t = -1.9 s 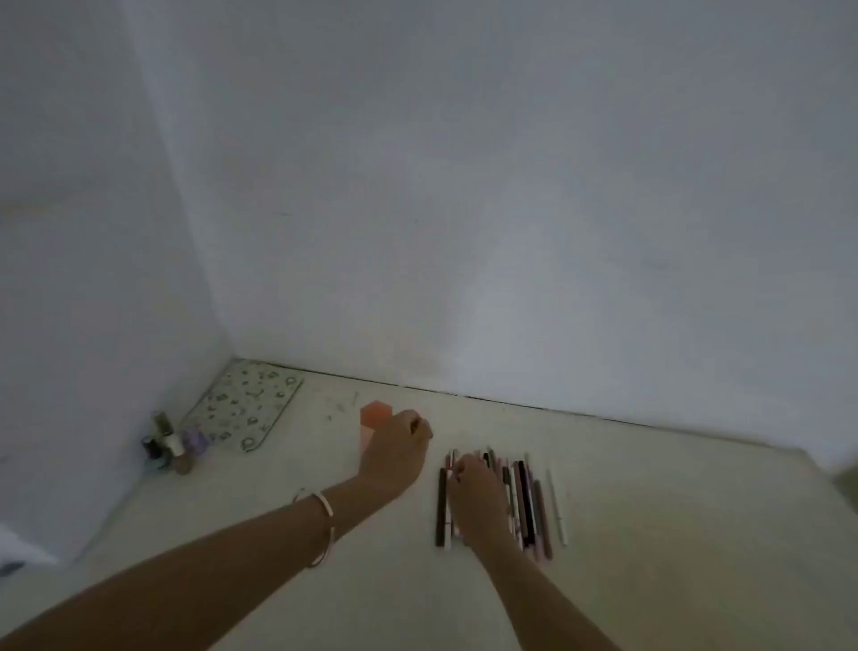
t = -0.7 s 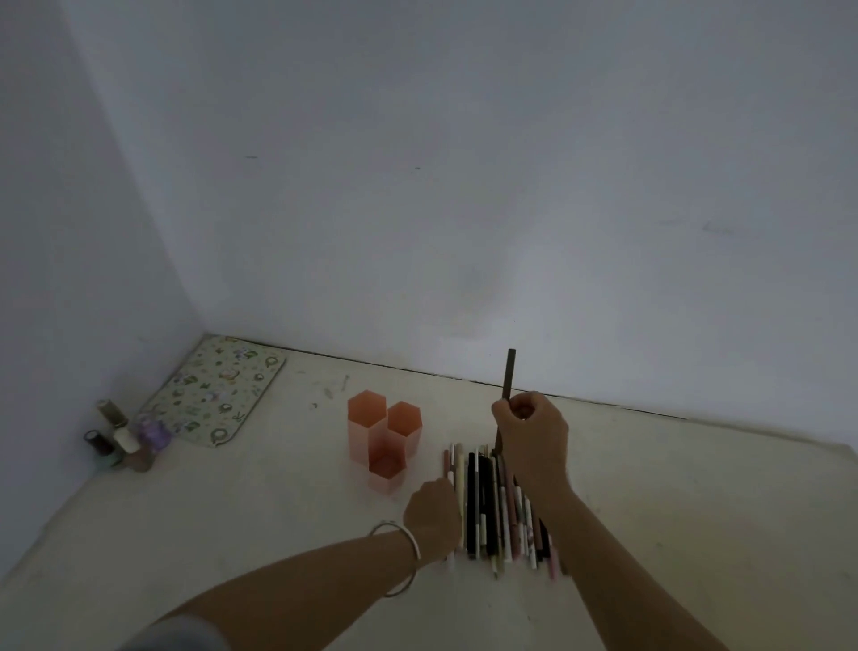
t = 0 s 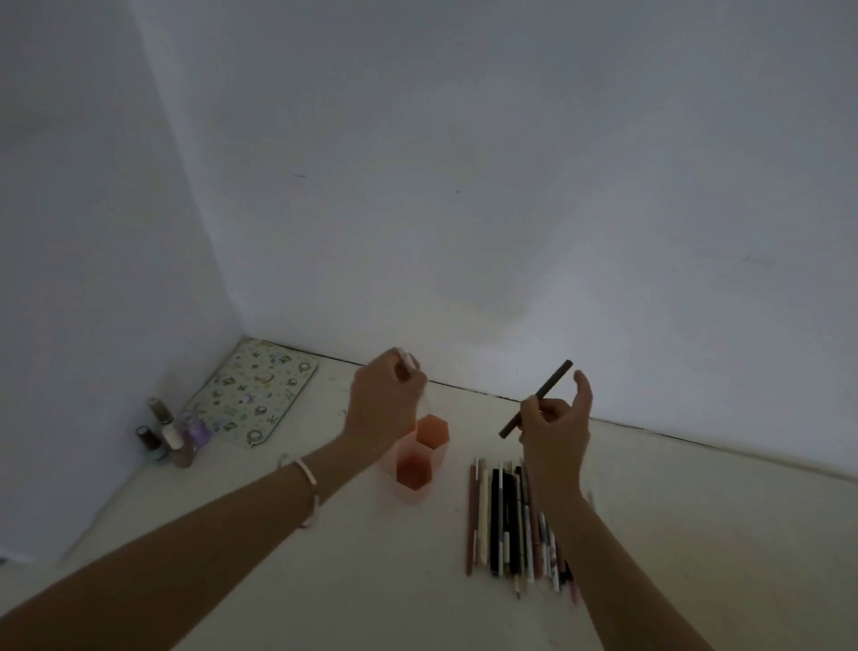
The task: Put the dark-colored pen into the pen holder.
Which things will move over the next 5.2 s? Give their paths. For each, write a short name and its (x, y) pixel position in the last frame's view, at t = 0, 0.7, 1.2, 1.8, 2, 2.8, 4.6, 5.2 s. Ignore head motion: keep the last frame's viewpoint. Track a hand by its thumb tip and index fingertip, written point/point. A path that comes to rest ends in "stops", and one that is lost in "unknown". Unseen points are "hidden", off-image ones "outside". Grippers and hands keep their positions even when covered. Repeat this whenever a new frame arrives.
dark brown pen: (536, 399) (434, 393) (385, 431) (385, 431) (385, 431) hidden hidden hidden
slim white pen: (410, 368) (409, 401) (408, 421) (408, 421) (408, 421) hidden hidden hidden
reddish-brown pencil: (471, 519) (471, 519) (471, 519) (471, 519) (477, 509) (383, 366) (380, 421) (380, 421)
cream pen: (483, 517) (483, 517) (483, 517) (483, 517) (483, 517) (470, 521) (409, 424) (409, 424)
thin silver-beige pencil: (476, 503) (476, 503) (476, 503) (476, 503) (476, 503) (476, 503) (463, 477) (430, 389)
long ivory pen: hidden hidden hidden hidden hidden hidden (468, 496) (472, 517)
left hand: (417, 374)/(420, 380) (355, 378)/(351, 358) (460, 503)/(463, 504) (474, 521)/(463, 509) (471, 512)/(468, 506) (394, 376)/(399, 388) (458, 503)/(451, 500) (453, 418)/(453, 424)
right hand: (531, 400)/(572, 372) (431, 397)/(448, 361) (510, 400)/(511, 378) (538, 456)/(530, 439) (535, 460)/(528, 442) (469, 483)/(469, 480) (539, 447)/(538, 428) (478, 453)/(482, 460)

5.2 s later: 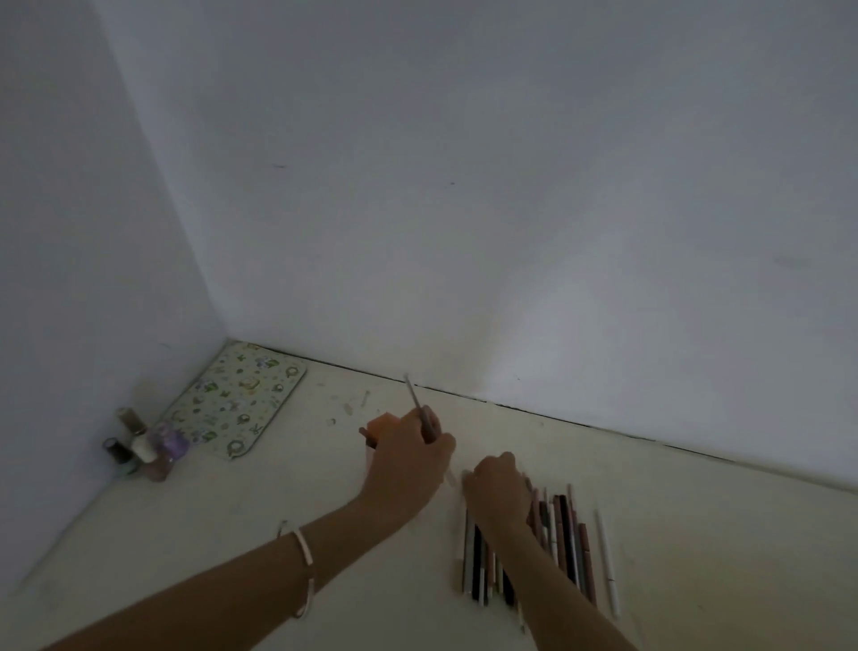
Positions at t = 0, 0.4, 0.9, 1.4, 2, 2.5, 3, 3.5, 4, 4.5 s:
thin silver-beige pencil: (418, 403) (329, 387) (360, 404) (385, 417) stops
long ivory pen: (466, 537) (463, 492) (459, 394) (396, 411) stops
thick pale gray pen: hidden hidden (465, 537) (465, 537) (465, 537) (473, 524) (392, 439) (356, 415) (377, 436) (377, 436)
black pen: (477, 560) (477, 560) (477, 560) (477, 560) (477, 560) (477, 560) (455, 539) (475, 453) (448, 395) (406, 399)
left hand: (444, 434)/(444, 442) (336, 380)/(354, 399) (381, 407)/(367, 410) (320, 400)/(316, 385) (460, 524)/(462, 524) (468, 527)/(460, 521) (407, 430)/(397, 427) (358, 398)/(360, 409) (377, 414)/(359, 387) (312, 397)/(312, 366)
right hand: (474, 468)/(479, 475) (457, 459)/(465, 480) (496, 378)/(518, 351) (403, 400)/(401, 388) (536, 435)/(525, 418) (536, 461)/(525, 444) (459, 507)/(464, 514) (478, 439)/(480, 451) (460, 395)/(495, 360) (413, 399)/(435, 367)

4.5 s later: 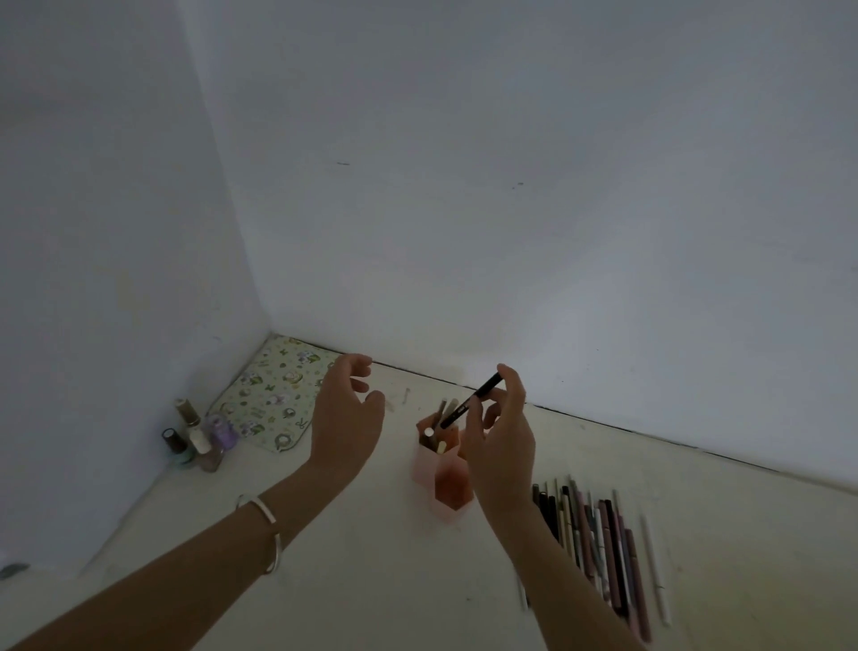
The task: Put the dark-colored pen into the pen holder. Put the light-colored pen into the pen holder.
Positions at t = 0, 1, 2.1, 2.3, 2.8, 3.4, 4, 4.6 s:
black pen: (472, 400) (451, 430) (451, 430) (451, 430) hidden hidden hidden hidden
thin silver pencil: (516, 536) (514, 529) (409, 360) (414, 384) (416, 419) hidden hidden hidden
white pen with dark green cap: (528, 557) (528, 557) (530, 424) (524, 389) (458, 408) (454, 437) (454, 437) hidden
dusty pink pencil: (527, 542) (527, 542) (527, 542) (527, 542) (527, 542) (527, 542) (531, 511) (431, 399)
left hand: (372, 395)/(373, 364) (514, 528)/(506, 522) (410, 363)/(407, 358) (421, 394)/(417, 389) (365, 389)/(374, 348) (529, 536)/(542, 529) (535, 519)/(524, 519) (437, 380)/(438, 394)
right hand: (474, 400)/(499, 369) (600, 478)/(589, 457) (534, 415)/(553, 376) (533, 385)/(552, 347) (464, 409)/(466, 379) (578, 439)/(569, 419) (588, 481)/(576, 469) (532, 472)/(537, 483)

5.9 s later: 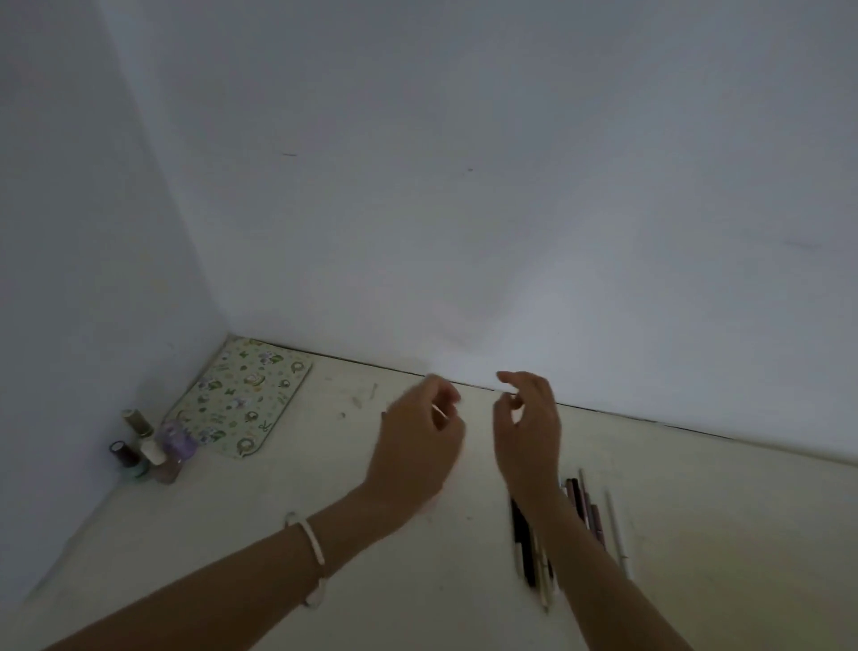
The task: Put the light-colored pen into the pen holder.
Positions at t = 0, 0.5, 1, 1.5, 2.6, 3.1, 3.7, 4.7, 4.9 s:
black pen with cream cap: (517, 537) (515, 499) (511, 448) (396, 351) (382, 414) (382, 414) hidden hidden hidden
long black pen: (527, 550) (527, 550) (527, 550) (529, 474) (403, 414) hidden hidden hidden hidden
thin gold pencil: hidden hidden hidden hidden hidden (519, 522) (531, 507) (473, 360) (437, 368)
peach-pink pen: hidden hidden hidden hidden hidden (559, 556) (559, 556) (559, 556) (512, 523)
left hand: (451, 419)/(458, 410) (521, 513)/(508, 506) (520, 438)/(507, 440) (396, 343)/(395, 339) (324, 354)/(332, 339) (510, 499)/(503, 497) (516, 511)/(510, 505) (472, 350)/(471, 345) (433, 351)/(437, 358)
right hand: (505, 401)/(497, 379) (601, 461)/(583, 447) (553, 476)/(546, 483) (524, 468)/(536, 437) (412, 418)/(409, 416) (596, 445)/(585, 420) (603, 486)/(587, 472) (517, 518)/(517, 521) (495, 515)/(498, 501)

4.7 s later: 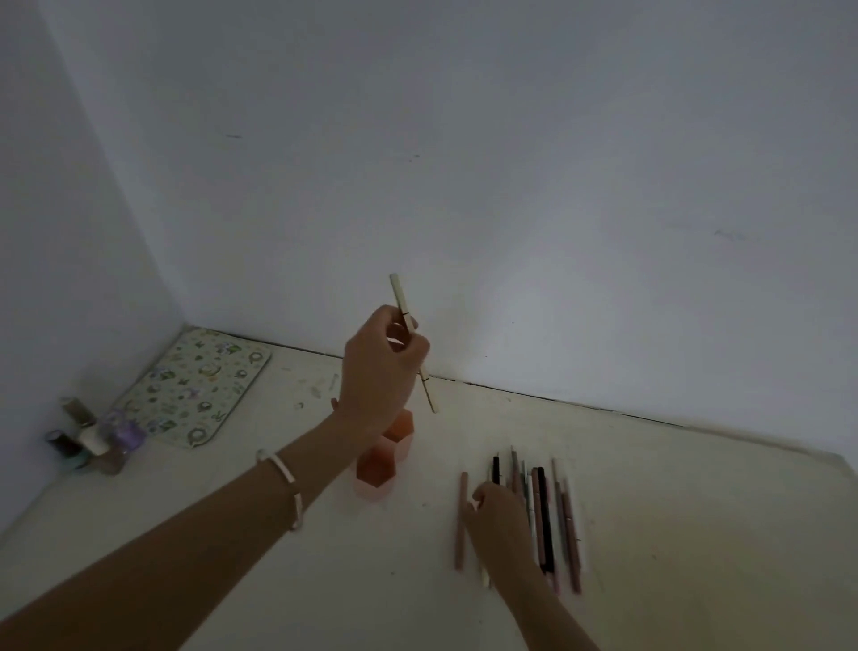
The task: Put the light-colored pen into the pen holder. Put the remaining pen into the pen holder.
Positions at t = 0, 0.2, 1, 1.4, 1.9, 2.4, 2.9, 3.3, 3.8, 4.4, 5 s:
thin gold pencil: (413, 342) (377, 350) (324, 382) (324, 382) hidden hidden hidden hidden hidden hidden hidden
peach-pink pen: (461, 519) (443, 499) (340, 355) (302, 380) hidden hidden hidden hidden hidden hidden hidden
pale yellow pen: (486, 525) (486, 525) (486, 525) (486, 525) (486, 525) (485, 502) (396, 339) (329, 342) (343, 400) hidden hidden
thick black pen: (496, 472) (496, 472) (496, 472) (496, 472) (496, 472) (496, 472) (488, 497) (469, 397) (377, 360) (356, 381) hidden
left hand: (418, 335)/(417, 330) (379, 336)/(384, 342) (340, 371)/(329, 365) (301, 358)/(301, 341) (470, 491)/(460, 488) (490, 494)/(478, 490) (407, 331)/(381, 285) (343, 358)/(331, 302) (336, 361)/(343, 350) (264, 302)/(254, 260) (478, 497)/(465, 496)
right hand: (471, 504)/(471, 506) (451, 501)/(454, 488) (407, 383)/(429, 342) (363, 397)/(364, 374) (544, 415)/(535, 386) (536, 461)/(525, 446) (496, 489)/(494, 488) (481, 389)/(517, 348) (397, 361)/(425, 323) (363, 392)/(366, 369) (555, 444)/(546, 419)

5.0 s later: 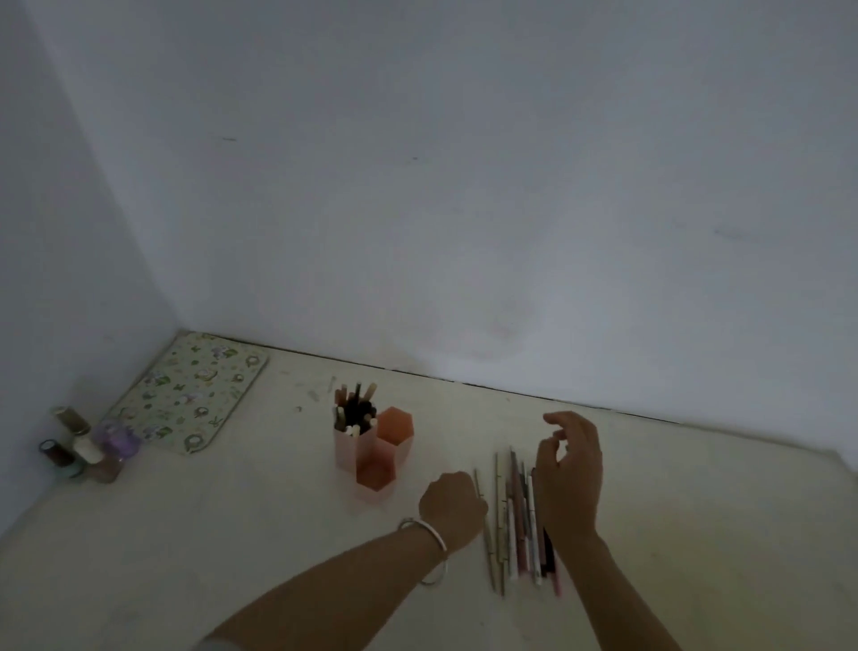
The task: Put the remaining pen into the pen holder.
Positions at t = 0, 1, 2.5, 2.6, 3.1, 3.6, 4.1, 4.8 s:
slim gold pen: (485, 530) (391, 338) (398, 394) (398, 394) (398, 394) (398, 394) hidden hidden
thin ivory pencil: (497, 507) (477, 488) (414, 397) (414, 397) (414, 397) (414, 397) hidden hidden
slim bronze pencil: (503, 548) (503, 548) (503, 548) (503, 548) (503, 548) (505, 555) (437, 397) (399, 387)
white pen with clear cap: (512, 537) (512, 537) (512, 537) (512, 537) (512, 537) (512, 537) (490, 501) (477, 380)
left hand: (478, 499)/(465, 498) (402, 333)/(397, 327) (382, 387)/(398, 374) (418, 418)/(431, 410) (500, 536)/(487, 521) (506, 534)/(492, 520) (439, 385)/(443, 389) (399, 387)/(387, 398)
right hand: (555, 445)/(545, 420) (482, 448)/(493, 465) (423, 395)/(432, 389) (453, 390)/(457, 383) (549, 426)/(537, 413) (554, 441)/(544, 428) (486, 508)/(490, 493) (474, 373)/(506, 344)

